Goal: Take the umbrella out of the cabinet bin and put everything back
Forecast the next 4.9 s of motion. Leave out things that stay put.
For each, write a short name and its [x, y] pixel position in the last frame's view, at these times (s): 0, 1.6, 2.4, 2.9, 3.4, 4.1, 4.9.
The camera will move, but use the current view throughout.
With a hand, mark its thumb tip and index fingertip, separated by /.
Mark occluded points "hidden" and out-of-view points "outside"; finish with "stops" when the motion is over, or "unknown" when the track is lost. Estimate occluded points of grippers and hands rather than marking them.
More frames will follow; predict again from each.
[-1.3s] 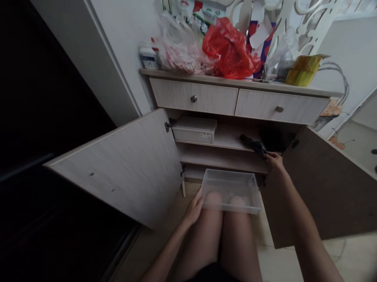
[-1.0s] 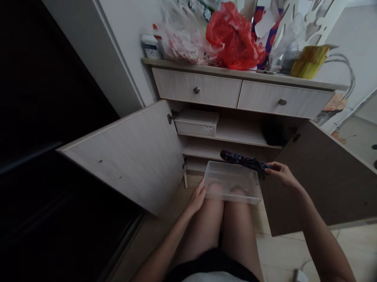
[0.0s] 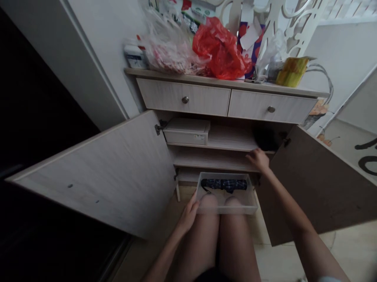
navy folded umbrella: [263, 139] [230, 201] [227, 192] [227, 190] [225, 193] [226, 195] hidden
black folded umbrella: [272, 139] [272, 139] [272, 139] [266, 138] [255, 146] [227, 205] hidden
right hand: [248, 159]/[249, 157] [249, 199]/[246, 194] [250, 161]/[249, 158] [267, 148]/[267, 144] [264, 153]/[266, 153] [250, 199]/[249, 198] [250, 189]/[241, 189]

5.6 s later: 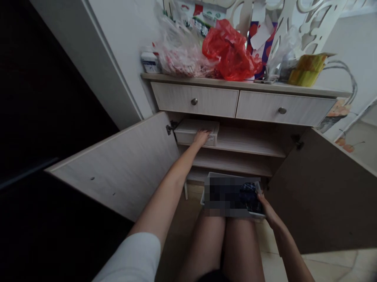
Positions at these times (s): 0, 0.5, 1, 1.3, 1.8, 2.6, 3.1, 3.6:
clear plastic drawer bin: [233, 196] [233, 196] [259, 187] [260, 169] [247, 174] [253, 172] hidden hidden
white storage box shell: [197, 132] [197, 138] [197, 144] [198, 155] [197, 160] [220, 165] [228, 147] [229, 141]
blue patterned folded umbrella: hidden hidden hidden [263, 162] [249, 166] hidden hidden hidden
navy folded umbrella: hidden hidden hidden [260, 169] [247, 173] hidden hidden hidden
black folded umbrella: hidden hidden hidden [254, 177] [245, 182] hidden hidden hidden
right hand: [259, 193]/[249, 192] [259, 194]/[251, 191] [282, 195]/[278, 191] [280, 184]/[280, 177] [271, 182]/[268, 178] [256, 167]/[250, 165] unknown

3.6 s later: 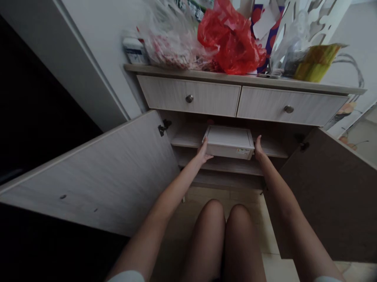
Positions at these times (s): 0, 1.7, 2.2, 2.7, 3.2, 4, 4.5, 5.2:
white storage box shell: [229, 142] [228, 129] [229, 130] [229, 130] [229, 130] hidden hidden hidden
light wood cabinet door: [112, 176] [112, 176] [112, 176] [127, 179] [172, 175] [196, 156] stops
light wood cabinet door: [329, 197] [329, 197] [329, 197] [311, 189] [288, 180] [269, 164] [270, 160] [269, 163]
left hand: [208, 138]/[207, 143] [211, 135]/[212, 135] unknown

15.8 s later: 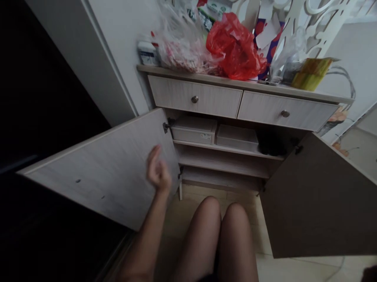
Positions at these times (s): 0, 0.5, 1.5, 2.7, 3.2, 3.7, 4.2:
light wood cabinet door: [118, 172] [129, 169] [197, 155] stops
light wood cabinet door: [318, 200] [301, 190] [265, 165] [265, 160] [267, 163] stops
left hand: [160, 160]/[158, 144] [74, 186]/[94, 175] [223, 153]/[223, 156] [228, 143]/[227, 145] [211, 161]/[213, 176] unknown

